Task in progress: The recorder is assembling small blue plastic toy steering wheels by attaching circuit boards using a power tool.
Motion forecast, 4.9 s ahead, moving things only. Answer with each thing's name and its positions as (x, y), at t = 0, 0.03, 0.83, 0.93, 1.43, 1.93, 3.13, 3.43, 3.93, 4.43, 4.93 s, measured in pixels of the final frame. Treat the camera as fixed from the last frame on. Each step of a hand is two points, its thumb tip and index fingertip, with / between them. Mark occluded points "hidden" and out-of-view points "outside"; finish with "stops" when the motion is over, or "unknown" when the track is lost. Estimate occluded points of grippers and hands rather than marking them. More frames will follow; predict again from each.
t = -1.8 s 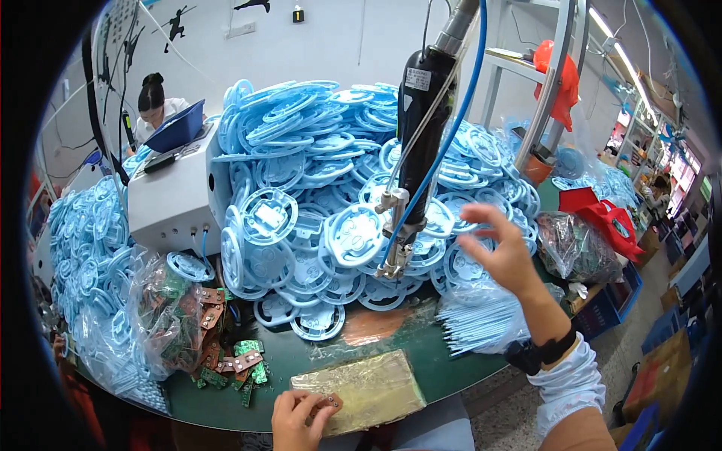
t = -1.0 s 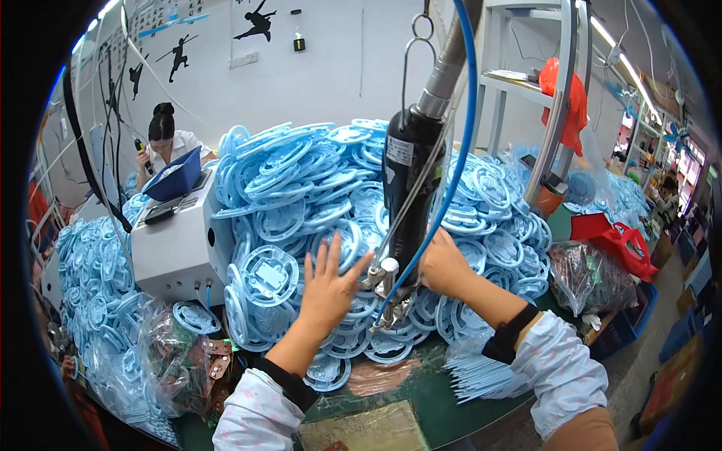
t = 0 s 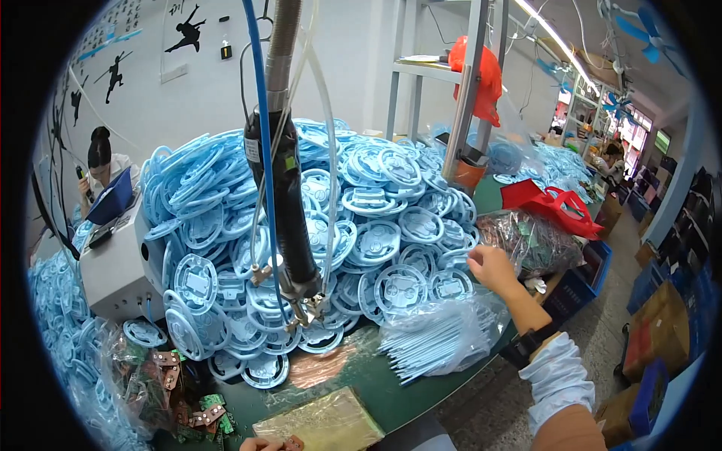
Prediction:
blue toy steering wheel: (457, 265) (457, 265) (466, 269) (464, 269) (448, 283) (374, 401) (369, 411) (372, 416) (353, 421) (348, 426) (337, 433)
left hand: outside/(278, 444) outside/(279, 446) (288, 439)/(282, 433) (279, 430)/(270, 425) (277, 437)/(271, 433) outside outside outside outside outside/(292, 449) outside
right hand: (466, 266)/(470, 257) (465, 272)/(470, 264) (467, 283)/(474, 281) (467, 278)/(473, 277) (467, 263)/(462, 259) (375, 374)/(368, 365) (370, 385)/(363, 377) (370, 390)/(365, 383) (353, 403)/(345, 393) (332, 409)/(331, 401) (434, 354)/(435, 352)

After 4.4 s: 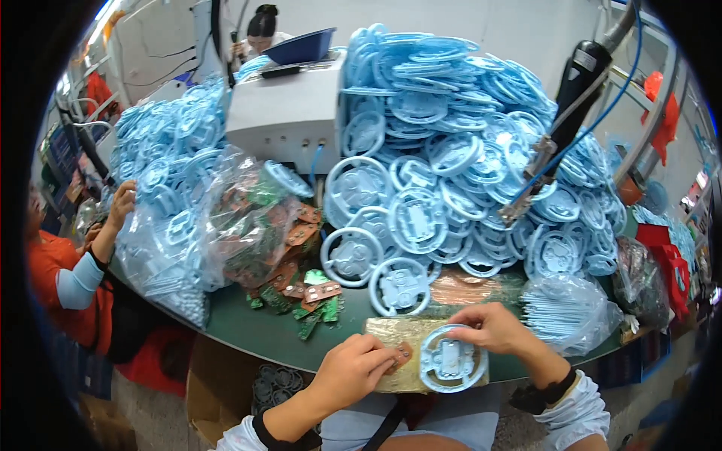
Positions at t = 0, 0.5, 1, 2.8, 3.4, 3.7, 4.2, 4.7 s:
brown circuit board: (397, 357) (380, 361) (441, 379) (436, 361) (434, 360) (433, 360) (433, 359) (427, 359)
blue toy steering wheel: (452, 359) (438, 361) (441, 363) (433, 371) (430, 370) (431, 369) (432, 366) (455, 346)
thin blue plastic rod: hidden hidden hidden hidden (491, 359) (495, 356) (519, 309) (507, 317)
left hand: (391, 366)/(390, 359) (372, 370)/(371, 360) (427, 390)/(439, 379) (427, 377)/(437, 365) (430, 386)/(450, 364) (430, 387)/(447, 361) (434, 385)/(440, 353) (417, 373)/(423, 350)
right hand: (450, 334)/(449, 326) (550, 327)/(552, 325) (561, 321)/(562, 316) unknown

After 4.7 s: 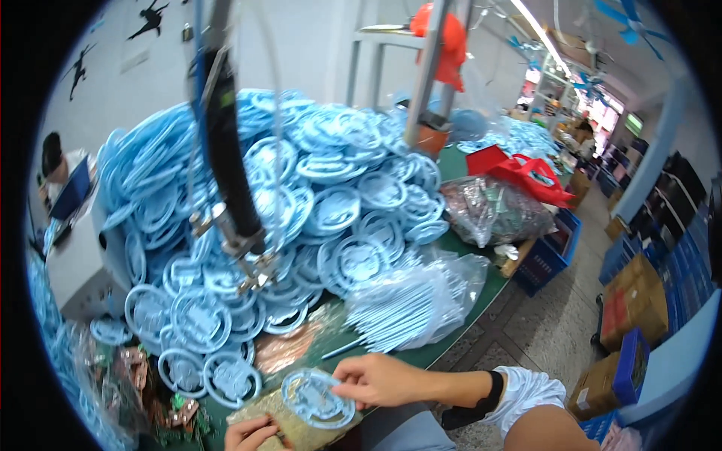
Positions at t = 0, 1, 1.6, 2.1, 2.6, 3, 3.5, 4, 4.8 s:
brown circuit board: (280, 435) hidden hidden (304, 415) (285, 434) (288, 438) (334, 430) outside outside
blue toy steering wheel: (318, 398) (495, 110) hidden hidden hidden hidden hidden hidden hidden
blue toy steering wheel: hidden (423, 197) (423, 197) (422, 195) (333, 381) (322, 403) (321, 404) (314, 426) (315, 429)
thin blue plastic rod: (347, 346) (347, 346) (347, 346) (347, 346) (355, 343) (360, 341) (360, 352) (369, 393) (365, 401)
left hand: (287, 445)/(273, 428) (306, 434)/(296, 423) (304, 435)/(293, 422) (313, 426)/(301, 413) (298, 445)/(282, 433) (290, 445)/(281, 436) (327, 434)/(326, 420) outside/(314, 447) outside/(309, 449)
right hand: (336, 389)/(337, 387) (499, 115)/(504, 112) (469, 148)/(470, 147) (421, 206)/(421, 187) (340, 367)/(342, 356) (364, 343)/(361, 335) (372, 354)/(358, 348) (364, 401)/(359, 399) (360, 406)/(351, 406)

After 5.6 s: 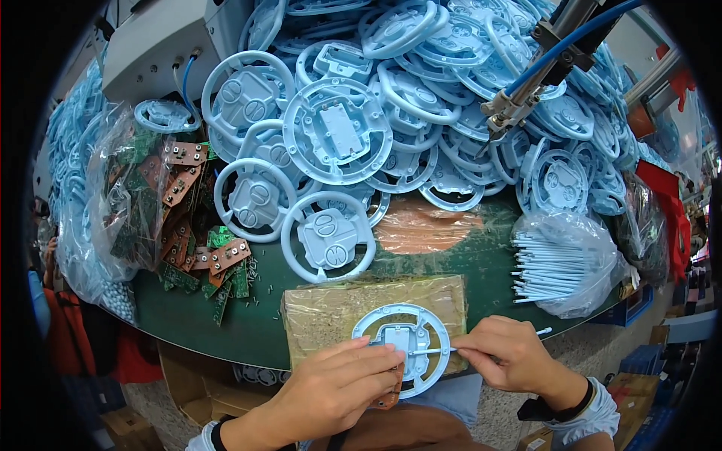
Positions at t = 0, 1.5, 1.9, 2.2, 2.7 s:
black hanging power screwdriver: (578, 28) (578, 28) (680, 133) (563, 426) (578, 396)
brown circuit board: (388, 387) (397, 345) (405, 340) stops
blue toy steering wheel: (400, 350) (396, 349) (410, 345) stops
left hand: (377, 392)/(396, 380) (395, 382)/(426, 356) (403, 381)/(425, 355) (410, 385)/(430, 358) (410, 384)/(427, 356)

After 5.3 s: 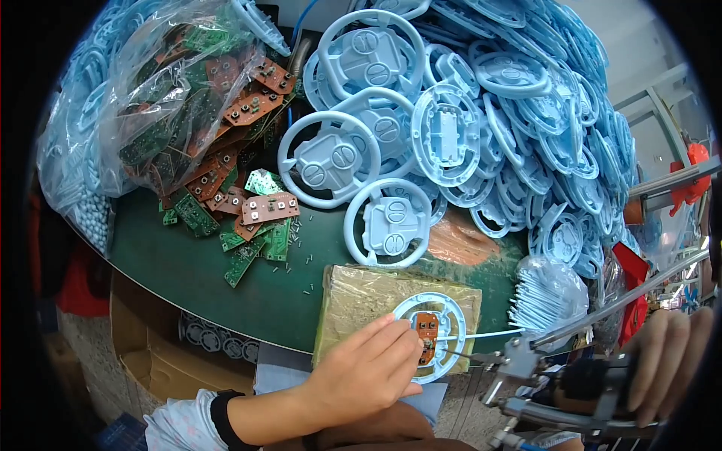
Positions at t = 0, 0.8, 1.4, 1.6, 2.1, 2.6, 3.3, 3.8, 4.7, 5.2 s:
black hanging power screwdriver: (620, 386) (595, 401) (596, 437) (591, 426) (612, 422) (631, 417) (597, 404) (604, 402) hidden hidden
thin blue plastic rod: (487, 335) (487, 335) (487, 335) (487, 335) (487, 335) (487, 335) (487, 335) (487, 335) (489, 314) (485, 317)

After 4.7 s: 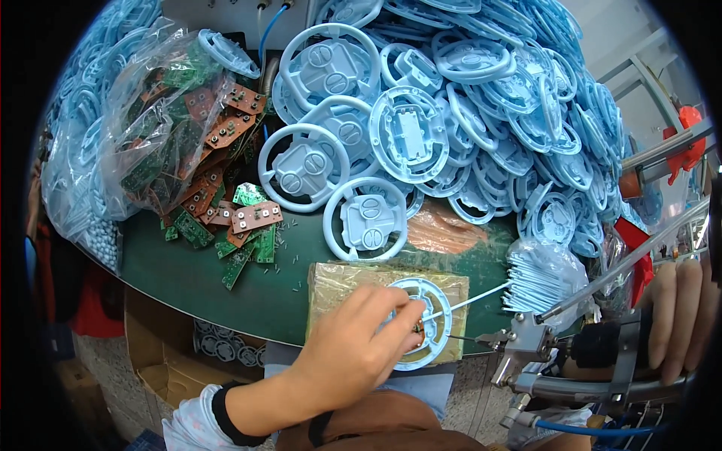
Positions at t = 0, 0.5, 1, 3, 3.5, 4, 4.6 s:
black hanging power screwdriver: hidden hidden (645, 279) (671, 193) (664, 250) (599, 307) (590, 296)
thin blue plastic rod: (470, 300) (467, 304) (472, 323) (472, 323) (472, 323) hidden hidden
left hand: (413, 343)/(421, 306) (398, 359)/(405, 324) (401, 377)/(411, 344) stops

